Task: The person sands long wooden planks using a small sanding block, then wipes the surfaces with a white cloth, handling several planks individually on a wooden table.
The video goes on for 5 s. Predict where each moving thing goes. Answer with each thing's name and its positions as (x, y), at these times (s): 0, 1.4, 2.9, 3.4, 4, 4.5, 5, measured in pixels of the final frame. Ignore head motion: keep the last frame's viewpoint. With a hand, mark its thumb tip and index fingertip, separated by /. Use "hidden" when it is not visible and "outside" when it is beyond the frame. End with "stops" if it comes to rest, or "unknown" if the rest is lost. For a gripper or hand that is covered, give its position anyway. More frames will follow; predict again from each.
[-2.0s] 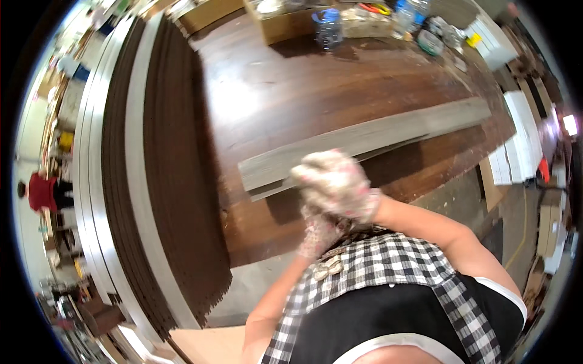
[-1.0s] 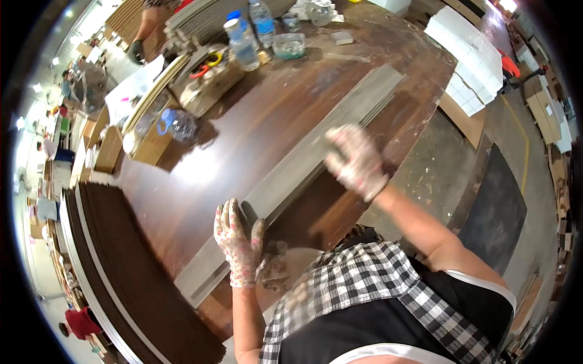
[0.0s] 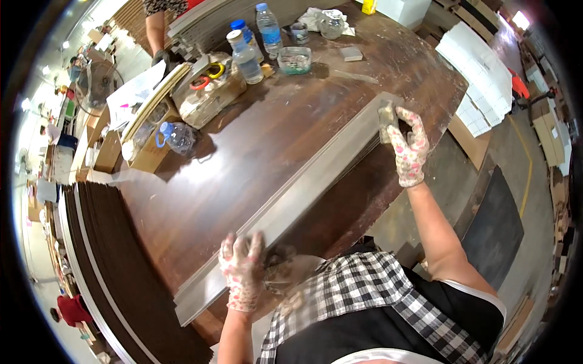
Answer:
small sanding block: (387, 121) (255, 212) (390, 125) (222, 267) (183, 279) (192, 268) (230, 229)
long gray wooden plank: (305, 187) (284, 178) stops
left hand: (256, 255)/(251, 231) (276, 265)/(272, 249) (293, 258)/(290, 242) (291, 282)/(286, 272) (189, 301)/(190, 291) (176, 293)/(171, 282) (196, 227)/(189, 212)
right hand: (389, 130)/(398, 112) (268, 213)/(254, 206) (386, 134)/(391, 116) (229, 271)/(213, 263) (197, 285)/(186, 283) (205, 270)/(194, 267) (246, 233)/(236, 225)

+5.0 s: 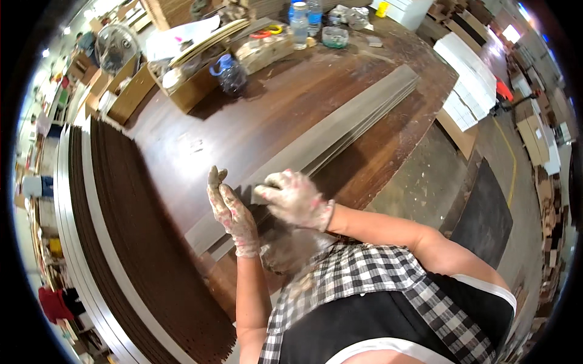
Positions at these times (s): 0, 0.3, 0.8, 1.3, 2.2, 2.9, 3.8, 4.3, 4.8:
small sanding block: (259, 194) (332, 144) (393, 109) (408, 90) (311, 132) (317, 136) (253, 205) (162, 278) (175, 283)
long gray wooden plank: (314, 144) (314, 144) (314, 144) (313, 161) (69, 273) (84, 302) hidden hidden hidden
left hand: (221, 187)/(211, 171) (252, 184)/(242, 166) (247, 206)/(236, 190) (272, 217)/(256, 183) (96, 298)/(79, 307) (93, 264)/(84, 267) (255, 266)/(248, 260) (265, 258)/(257, 250) (271, 261)/(263, 251)
right hand: (276, 199)/(266, 188) (337, 157)/(337, 139) (388, 117)/(392, 100) (406, 94)/(412, 82) (323, 140)/(319, 119) (327, 140)/(319, 123) (265, 213)/(249, 201) (170, 282)/(165, 277) (183, 285)/(174, 281)

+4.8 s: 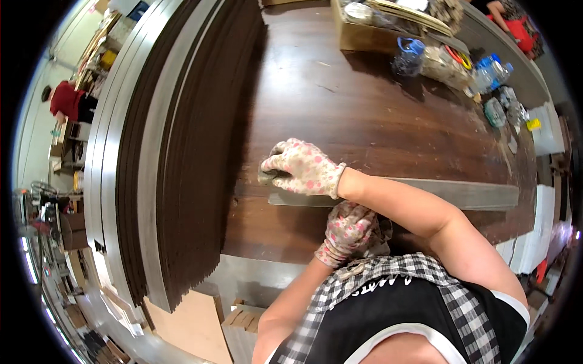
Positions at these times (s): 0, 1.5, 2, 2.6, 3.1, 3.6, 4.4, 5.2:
small sanding block: (270, 172) (481, 181) (510, 183) (519, 201) (516, 204) (487, 203) (334, 205) (368, 190)
long gray wooden plank: (405, 189) (405, 189) (405, 189) (416, 181) (416, 176) (403, 177) stops
left hand: (369, 224)/(374, 212) (424, 207)/(436, 177) (423, 211)/(430, 177) (423, 206)/(430, 173) (420, 200)/(436, 171) (340, 160)/(338, 139) (293, 167)/(298, 162) (360, 160)/(359, 133)
right hand: (277, 181)/(270, 170) (483, 186)/(480, 182) (508, 185)/(507, 181) (518, 206)/(521, 198) (510, 206)/(518, 200) (479, 208)/(492, 198) (338, 211)/(328, 206) (379, 204)/(383, 189)

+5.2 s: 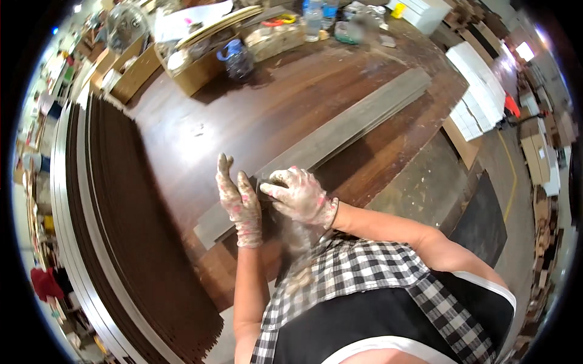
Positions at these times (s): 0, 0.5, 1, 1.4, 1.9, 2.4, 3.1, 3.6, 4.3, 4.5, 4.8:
small sanding block: (265, 190) (343, 135) (433, 71) (373, 86) (378, 83) (315, 93) (416, 65) (437, 71) (381, 71) (318, 132) (257, 173)
stained white cloth: (299, 237) (299, 237) (299, 237) (348, 205) (257, 209) (309, 130) (418, 81) (430, 86) (436, 84) stops
long gray wooden plank: (319, 146) (319, 146) (319, 146) (319, 146) (319, 146) (319, 146) (319, 146) (330, 162) (311, 169) stops
left hand: (238, 174)/(221, 156) (240, 181)/(228, 165) (309, 204)/(307, 186) (351, 202)/(351, 192) (209, 232)/(200, 216) (292, 165)/(275, 148) (290, 162)/(283, 153) (289, 179)/(292, 149) (317, 165)/(310, 144) (316, 180)/(318, 168) (326, 181)/(327, 168)
right hand: (285, 192)/(276, 179) (350, 145)/(350, 125) (430, 75)/(433, 68) (372, 90)/(373, 79) (381, 83)/(379, 75) (337, 99)/(325, 78) (414, 67)/(418, 56) (436, 70)/(444, 64) (392, 77)/(390, 64) (331, 131)/(324, 119) (266, 174)/(257, 161)

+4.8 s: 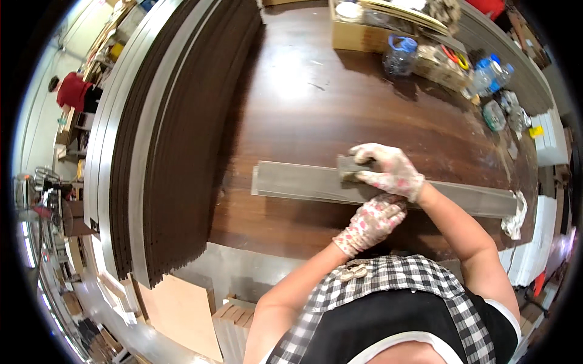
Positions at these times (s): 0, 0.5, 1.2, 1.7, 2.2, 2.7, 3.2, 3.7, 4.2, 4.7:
small sanding block: (353, 168) (331, 165) (256, 176) (255, 147) (427, 164) (470, 178) (484, 182) (512, 192) (514, 214) (499, 206)
long gray wooden plank: (364, 187) (364, 187) (364, 187) (364, 187) (364, 187) (364, 187) (364, 187) (384, 176) (396, 171) (395, 176)
left hand: (394, 220)/(404, 212) (396, 223)/(406, 214) (401, 218)/(403, 212) (401, 219)/(411, 211) (393, 217)/(401, 213) (405, 209)/(413, 193) (414, 211)/(415, 173) (409, 210)/(408, 171) (409, 206)/(411, 168) (392, 191)/(403, 161)
right hand: (360, 175)/(361, 159) (342, 175)/(341, 158) (263, 182)/(258, 174) (260, 152)/(256, 142) (427, 176)/(425, 161) (469, 188)/(467, 178) (487, 190)/(486, 182) (513, 197)/(514, 187) (512, 217)/(518, 209) (490, 212)/(502, 205)

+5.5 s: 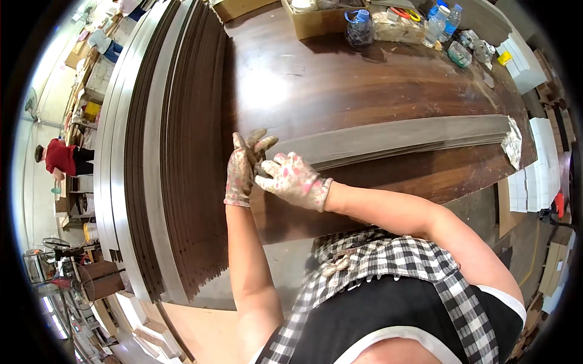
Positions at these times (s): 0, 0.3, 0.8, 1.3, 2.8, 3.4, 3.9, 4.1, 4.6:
small sanding block: (263, 169) (364, 158) (463, 138) (511, 136) (450, 104) (424, 95) (499, 97) (511, 92) (504, 89)
stained white cloth: (512, 143) (512, 143) (512, 143) (512, 143) (349, 152) (387, 103) (478, 103) (497, 102) (478, 96)
long gray wooden plank: (383, 137) (383, 137) (383, 137) (383, 137) (383, 137) (383, 137) (386, 147) (388, 155) (249, 92)
left hand: (240, 133)/(266, 132) (275, 146)/(274, 131) (390, 116)/(389, 97) (373, 123)/(369, 111) (345, 168)/(349, 152) (393, 143)/(380, 121) (388, 168)/(391, 126) (388, 170)/(393, 125) (272, 193)/(218, 165)
right hand: (275, 181)/(262, 178) (372, 165)/(366, 155) (461, 147)/(466, 133) (506, 142)/(515, 133) (456, 107)/(462, 93) (436, 105)/(444, 82) (488, 102)/(505, 87) (508, 94)/(519, 86) (505, 92)/(514, 84)

